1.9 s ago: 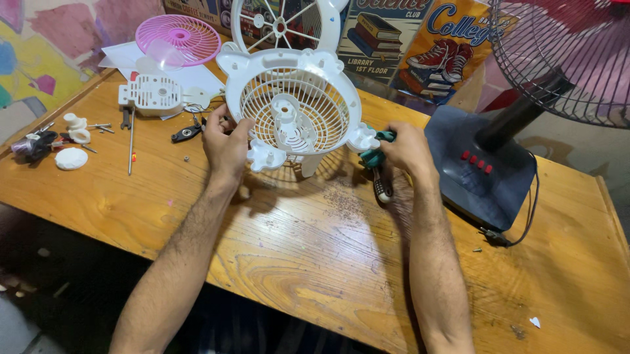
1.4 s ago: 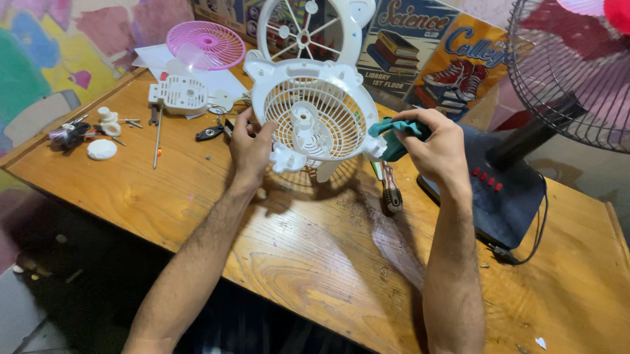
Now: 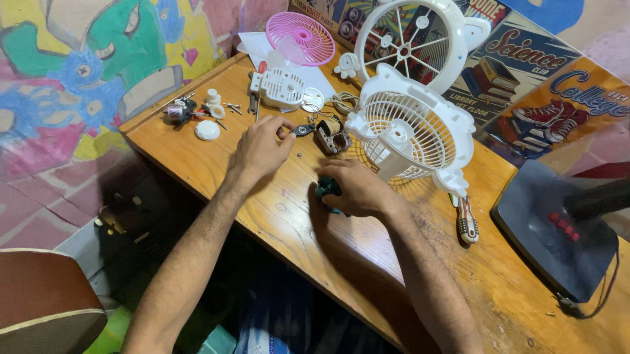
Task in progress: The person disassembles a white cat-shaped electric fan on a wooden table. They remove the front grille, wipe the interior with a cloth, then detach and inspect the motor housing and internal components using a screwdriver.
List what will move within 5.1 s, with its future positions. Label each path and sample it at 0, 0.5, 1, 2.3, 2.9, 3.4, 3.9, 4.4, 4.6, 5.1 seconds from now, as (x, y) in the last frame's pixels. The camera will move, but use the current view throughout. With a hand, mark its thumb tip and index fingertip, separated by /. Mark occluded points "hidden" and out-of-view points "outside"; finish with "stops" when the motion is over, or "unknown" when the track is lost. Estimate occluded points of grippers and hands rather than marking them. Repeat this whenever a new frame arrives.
teal cloth: (329, 193) (336, 195) (336, 195) (336, 195) (336, 195) (336, 195) (336, 195) (336, 195) (336, 195) (350, 192)
motor stator with coil: (332, 136) (323, 130) (325, 130) (336, 100) (333, 107) (334, 105) (327, 111) (327, 116) (325, 119) (333, 117)
small black bearing bracket: (303, 129) (302, 130) (298, 123) (279, 91) (303, 112) (282, 100) (297, 125) (277, 156) stops
left hand: (291, 137)/(289, 131) (303, 142)/(292, 123) (301, 130)/(291, 123) (280, 109)/(279, 97) (302, 125)/(300, 104) (278, 117)/(279, 98) (292, 138)/(292, 118) (272, 162)/(270, 151) (272, 162)/(270, 152) (342, 214)/(337, 164)
right hand: (328, 197)/(322, 178) (319, 143)/(338, 116) (318, 138)/(339, 105) (365, 86)/(329, 81) (362, 87)/(335, 89) (355, 93)/(343, 79) (341, 100)/(328, 95) (338, 104)/(329, 98) (334, 107)/(326, 100) (333, 110)/(333, 97)

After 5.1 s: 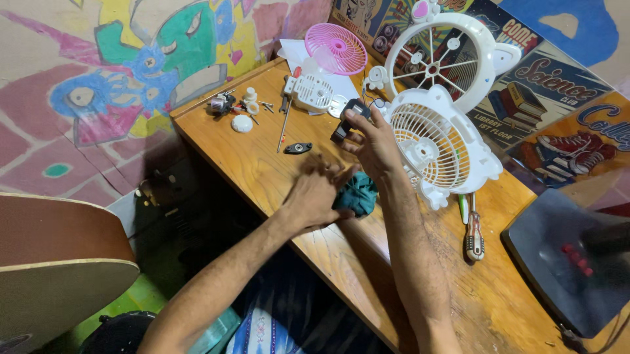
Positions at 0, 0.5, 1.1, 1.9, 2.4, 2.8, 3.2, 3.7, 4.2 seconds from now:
teal cloth: (358, 194) (320, 134) (374, 119) (343, 104) (341, 102) (374, 97) (376, 93) (387, 124) (364, 119)
motor stator with coil: (350, 122) (354, 119) (378, 104) (367, 115) (358, 121) (386, 112) (379, 115) (392, 103) (381, 110)
left hand: (349, 214)/(350, 167) (311, 137)/(316, 123) (365, 111)/(355, 99) (343, 107)/(353, 118) (339, 100)/(347, 118) (368, 107)/(364, 83) (367, 98)/(363, 80) (363, 127)/(382, 85) (347, 118)/(359, 106)
right hand: (351, 115)/(354, 104) (354, 114)/(351, 114) (379, 101)/(365, 98) (363, 123)/(368, 93) (362, 127)/(370, 88) (397, 99)/(380, 105) (400, 100)/(372, 103) (398, 98)/(380, 101) (395, 103)/(381, 104)

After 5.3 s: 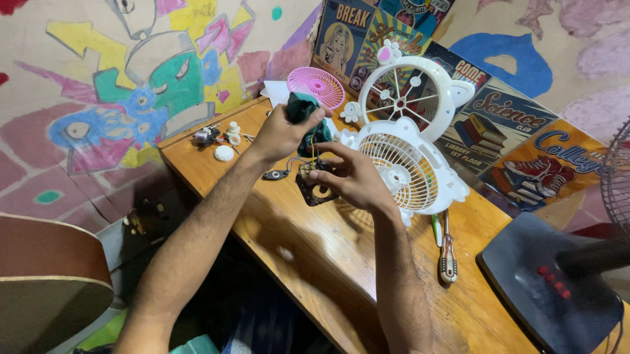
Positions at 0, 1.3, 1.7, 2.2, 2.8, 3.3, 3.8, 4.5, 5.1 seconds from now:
teal cloth: (307, 118) (291, 209) (291, 209) (291, 209) (291, 204) (290, 165) (309, 152) (318, 147) (314, 158)
small black bearing bracket: (276, 174) hidden (278, 174) (271, 162) (276, 150) (278, 120) (288, 149) (301, 136) (300, 140)
left hand: (320, 112)/(328, 116) (283, 175)/(282, 161) (283, 177)/(278, 172) (277, 164)/(270, 161) (286, 158)/(284, 148) (287, 132)/(287, 123) (294, 153)/(293, 140) (298, 144)/(298, 137) (301, 152)/(301, 135)
right hand: (314, 173)/(314, 146) (316, 166)/(323, 158) (319, 164)/(323, 162) (321, 166)/(324, 163) (319, 168)/(325, 160) (307, 159)/(293, 166) (318, 148)/(315, 136) (339, 135)/(332, 127) (310, 153)/(309, 143)

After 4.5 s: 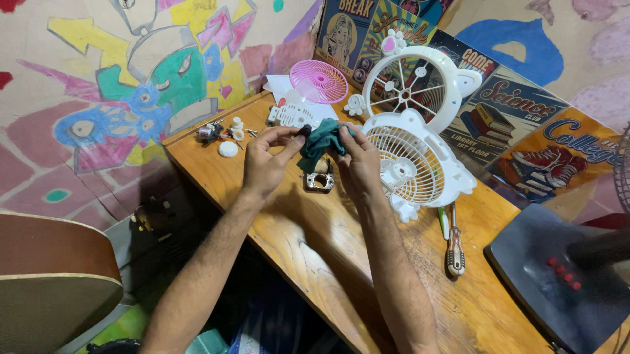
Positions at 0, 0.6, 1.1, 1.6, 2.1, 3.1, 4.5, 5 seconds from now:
teal cloth: (321, 143) (317, 153) (300, 172) (295, 159) (263, 137) (255, 135) (230, 160) (226, 176)
small black bearing bracket: (303, 132) (303, 136) (287, 151) (201, 131) (206, 130) (216, 127) stops
motor rotor with shaft and black bracket: (209, 132) (209, 132) (209, 132) (209, 132) (209, 132) (232, 134) (200, 120) (260, 144)
left hand: (301, 140)/(300, 133) (304, 148)/(304, 131) (293, 157)/(291, 148) (218, 127)/(213, 121) (195, 146)/(207, 125) (237, 137)/(238, 140) (207, 125)/(207, 118) (262, 158)/(261, 147)
right hand: (342, 130)/(335, 122) (314, 149)/(313, 139) (309, 153)/(300, 142) (307, 147)/(300, 143) (278, 131)/(272, 123) (262, 142)/(258, 139) (249, 166)/(247, 156) (276, 145)/(274, 131)

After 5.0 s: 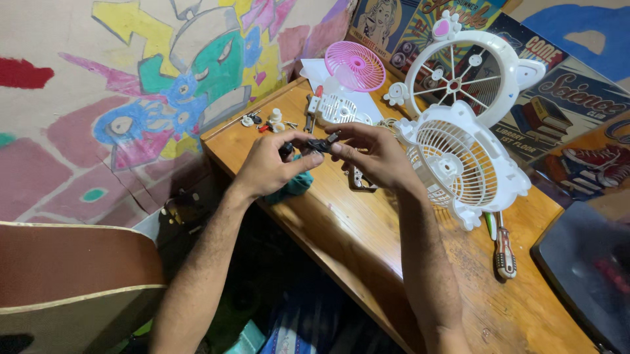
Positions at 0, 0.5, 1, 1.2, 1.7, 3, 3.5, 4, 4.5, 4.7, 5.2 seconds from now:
motor stator with coil: (361, 178) (361, 178) (361, 178) (361, 178) (366, 175) (359, 160) (355, 159) (353, 158) (355, 149) (357, 147) (395, 117)
motor rotor with shaft and black bracket: (315, 146) (361, 142) (371, 130) (368, 137) (408, 139) (372, 156) (365, 159) (362, 160) (358, 156) (360, 153) (396, 124)
left hand: (318, 162)/(315, 148) (365, 159)/(365, 143) (375, 146)/(379, 136) (373, 160)/(370, 137) (361, 200)/(351, 155) (362, 179)/(350, 140) (363, 176)/(349, 138) (360, 174)/(346, 137) (364, 166)/(343, 133) (367, 165)/(344, 133) (404, 140)/(380, 98)
right hand: (334, 148)/(330, 132) (371, 148)/(366, 132) (383, 133)/(379, 121) (380, 145)/(381, 130) (398, 146)/(398, 148) (367, 166)/(367, 149) (366, 168)/(362, 152) (362, 172)/(358, 153) (381, 136)/(381, 122) (388, 131)/(376, 128) (426, 122)/(414, 119)

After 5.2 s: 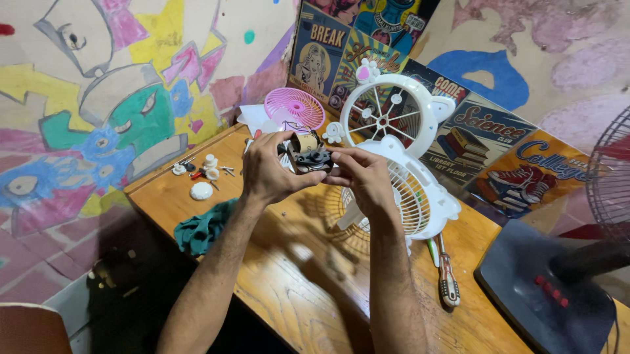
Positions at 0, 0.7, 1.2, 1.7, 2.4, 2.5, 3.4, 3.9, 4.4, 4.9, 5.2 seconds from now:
motor stator with coil: (309, 152) (383, 128) (409, 130) (411, 129) (408, 122) (407, 121) (408, 119) (399, 109) (398, 126) (419, 121) (426, 119)
motor rotor with shaft and black bracket: (314, 158) (387, 129) (411, 134) (418, 135) (415, 127) (413, 128) (415, 128) (408, 117) (416, 127) (422, 136) (429, 132)
left hand: (320, 173)/(293, 136) (393, 148)/(365, 109) (414, 152)/(402, 123) (422, 153)/(406, 113) (416, 144)/(404, 108) (416, 143)/(408, 101) (421, 143)/(406, 104) (419, 129)/(392, 93) (415, 147)/(392, 105) (391, 91)/(401, 103) (397, 94)/(402, 105)
right hand: (339, 155)/(330, 153) (408, 140)/(407, 125) (413, 156)/(430, 128) (421, 153)/(441, 128) (419, 143)/(437, 121) (416, 144)/(434, 122) (403, 149)/(418, 117) (405, 137)/(422, 105) (405, 154)/(412, 122) (441, 134)/(427, 128) (448, 133)/(434, 124)

